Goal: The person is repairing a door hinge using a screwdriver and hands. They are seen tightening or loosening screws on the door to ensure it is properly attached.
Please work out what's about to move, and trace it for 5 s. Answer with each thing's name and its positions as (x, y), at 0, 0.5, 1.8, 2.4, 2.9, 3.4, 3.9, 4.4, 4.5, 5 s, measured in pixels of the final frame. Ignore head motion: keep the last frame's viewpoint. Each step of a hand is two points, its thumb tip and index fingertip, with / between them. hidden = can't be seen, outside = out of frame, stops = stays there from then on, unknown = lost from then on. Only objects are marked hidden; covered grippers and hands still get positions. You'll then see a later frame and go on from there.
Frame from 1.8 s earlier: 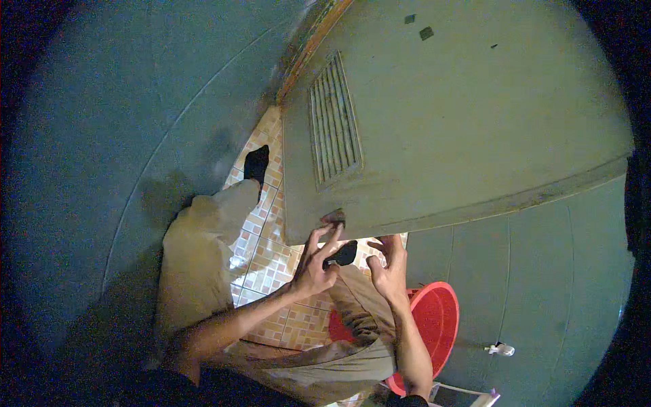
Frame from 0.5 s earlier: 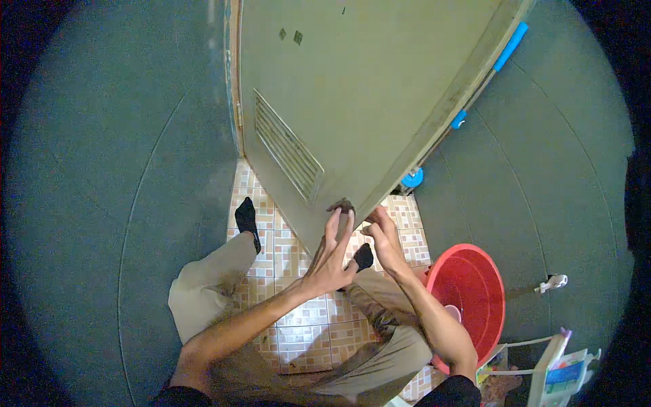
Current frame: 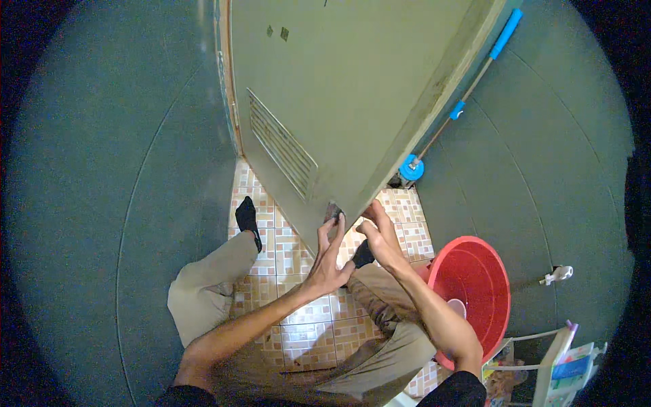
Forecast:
green door with vent: (351, 97) (339, 95) (338, 99) (333, 104) (320, 110) (331, 110) (344, 102) stops
small dark piece of sandpaper: (333, 212) (301, 217) (314, 229) (303, 231) (302, 229) (317, 227) (324, 205) (309, 215) (314, 198) (315, 198)
left hand: (350, 261)/(340, 215) (322, 259)/(307, 219) (332, 274)/(319, 231) (325, 281)/(309, 237) (320, 274)/(306, 233) (330, 274)/(324, 232) (342, 258)/(331, 209) (331, 255)/(315, 217) (332, 250)/(320, 204) (326, 246)/(321, 203)
right hand: (361, 221)/(361, 201) (326, 232)/(333, 213) (344, 235)/(346, 213) (344, 233)/(329, 207) (355, 221)/(332, 198) (362, 218)/(339, 200) (380, 205)/(353, 195) (377, 204)/(352, 203) (377, 203)/(353, 202) (378, 201)/(352, 196)

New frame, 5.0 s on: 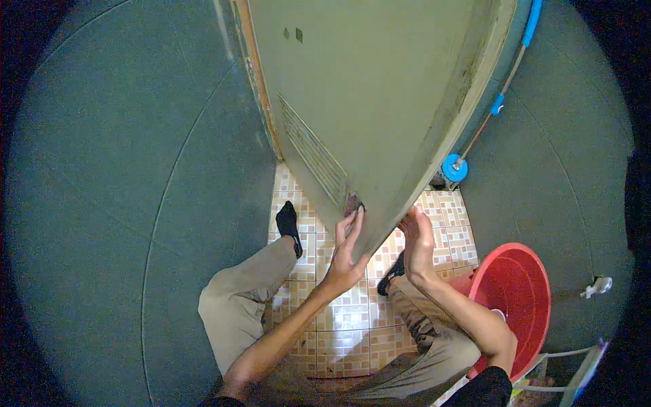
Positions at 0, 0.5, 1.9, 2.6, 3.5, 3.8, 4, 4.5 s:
green door with vent: (378, 102) (371, 104) (368, 107) (366, 103) (349, 101) (347, 105) (351, 109) (370, 103)
small dark piece of sandpaper: (354, 205) (347, 209) (347, 204) (350, 195) (337, 212) (337, 207) (345, 198) (344, 212)
left hand: (365, 254)/(361, 210) (358, 254)/(351, 213) (362, 253)/(354, 209) (364, 251)/(358, 202) (349, 255)/(340, 212) (350, 252)/(341, 208) (359, 254)/(351, 205) (361, 259)/(351, 214)
right hand: (419, 208)/(392, 203) (418, 209)/(388, 203) (413, 211)/(387, 203) (410, 214)/(385, 206) (405, 214)/(376, 201) (408, 212)/(379, 201) (410, 213)/(382, 203) (417, 213)/(391, 201)

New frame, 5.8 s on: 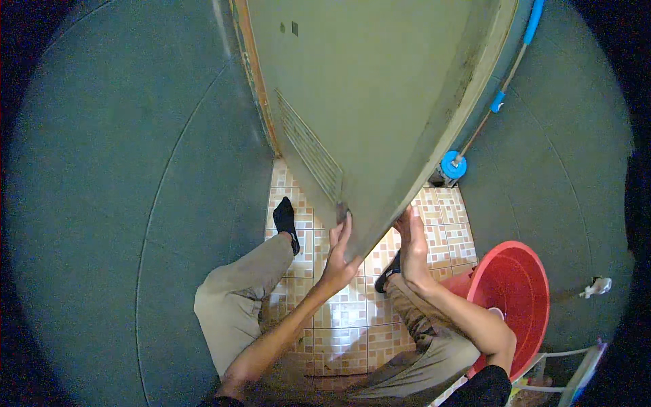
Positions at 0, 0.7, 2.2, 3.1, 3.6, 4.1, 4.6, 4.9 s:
small dark piece of sandpaper: (343, 212) (341, 209) (340, 198) (337, 200) (340, 198) (337, 229) (358, 204) (344, 227)
left hand: (358, 257)/(348, 215) (361, 255)/(348, 211) (359, 249)/(348, 204) (355, 249)/(343, 206) (359, 249)/(346, 203) (350, 250)/(340, 224) (367, 255)/(365, 209) (361, 261)/(349, 230)

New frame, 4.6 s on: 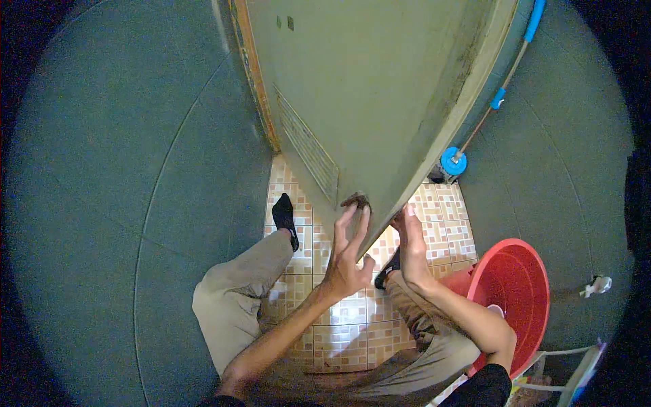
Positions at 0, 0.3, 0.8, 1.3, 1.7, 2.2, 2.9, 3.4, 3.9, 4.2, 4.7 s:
small dark piece of sandpaper: (356, 200) (343, 224) (362, 204) (348, 241) (357, 198) (344, 234) (342, 235) (360, 204) (344, 233) (352, 203) (341, 234)
left hand: (366, 252)/(363, 206) (360, 258)/(348, 226) (375, 263)/(370, 208) (362, 260)/(351, 236) (367, 255)/(362, 203) (360, 256)/(349, 230) (357, 252)/(346, 223) (366, 257)/(364, 209) (360, 255)/(346, 226) (366, 254)/(355, 208) (357, 255)/(341, 224)

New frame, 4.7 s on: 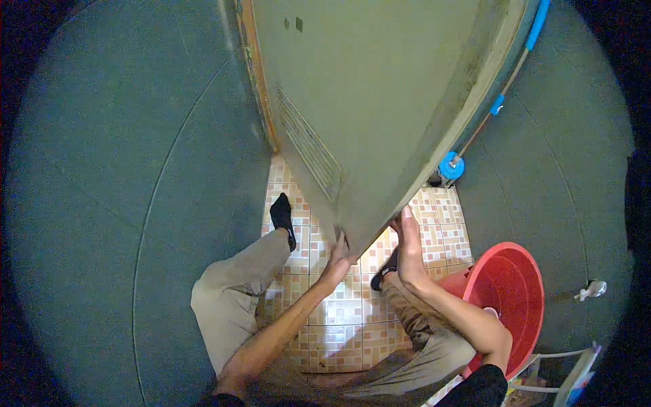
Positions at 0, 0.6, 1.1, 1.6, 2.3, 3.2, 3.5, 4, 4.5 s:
green door with vent: (380, 98) (380, 101) (387, 95) (398, 70) (402, 65) (397, 59) (396, 58) (393, 59) (391, 66)
small dark piece of sandpaper: (341, 235) (349, 204) (360, 198) (438, 108) (384, 141) (362, 183) (349, 199) (337, 200) (327, 214)
left hand: (356, 256)/(341, 225) (364, 257)/(355, 212) (386, 251)/(368, 205) (448, 184)/(443, 120) (416, 183)/(390, 140) (387, 219)/(363, 184) (373, 228)/(355, 198) (368, 235)/(346, 203) (354, 241)/(337, 213)
right hand: (405, 210)/(390, 194) (409, 212)/(386, 198) (424, 204)/(398, 192) (450, 175)/(428, 165) (445, 174)/(426, 164) (434, 192)/(414, 176) (435, 203)/(410, 184) (428, 208)/(401, 190) (418, 214)/(390, 194)

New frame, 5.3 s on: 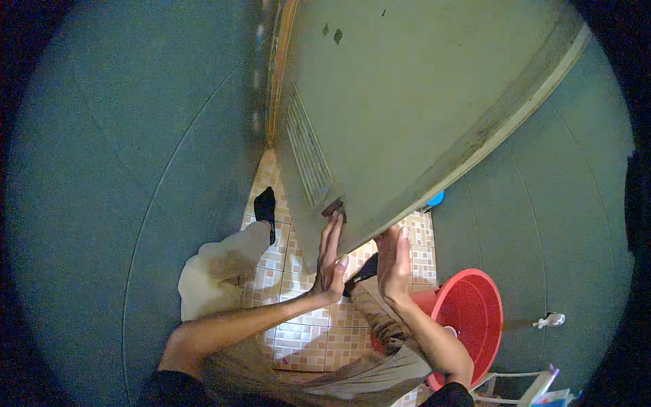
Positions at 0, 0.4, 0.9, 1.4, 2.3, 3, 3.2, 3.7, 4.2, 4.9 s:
green door with vent: (405, 102) (406, 95) (402, 106) (384, 115) (379, 118) (380, 117) (381, 116) (385, 118) (384, 143) (393, 145)
small dark piece of sandpaper: (335, 209) (318, 212) (335, 189) (337, 183) (319, 209) (331, 194) (329, 197) (340, 222) (330, 231) (317, 238)
left hand: (346, 258)/(337, 217) (331, 234)/(321, 213) (344, 236)/(336, 196) (335, 226)/(332, 191) (320, 225)/(321, 210) (336, 234)/(330, 199) (335, 235)/(326, 202) (355, 274)/(341, 229) (347, 267)/(329, 231) (333, 275)/(316, 245)
right hand: (408, 229)/(378, 208) (408, 228)/(380, 207) (408, 229)/(378, 210) (399, 227)/(371, 205) (398, 224)/(372, 205) (398, 227)/(369, 207) (397, 228)/(371, 204) (397, 228)/(371, 207) (409, 224)/(373, 211) (405, 233)/(367, 219)

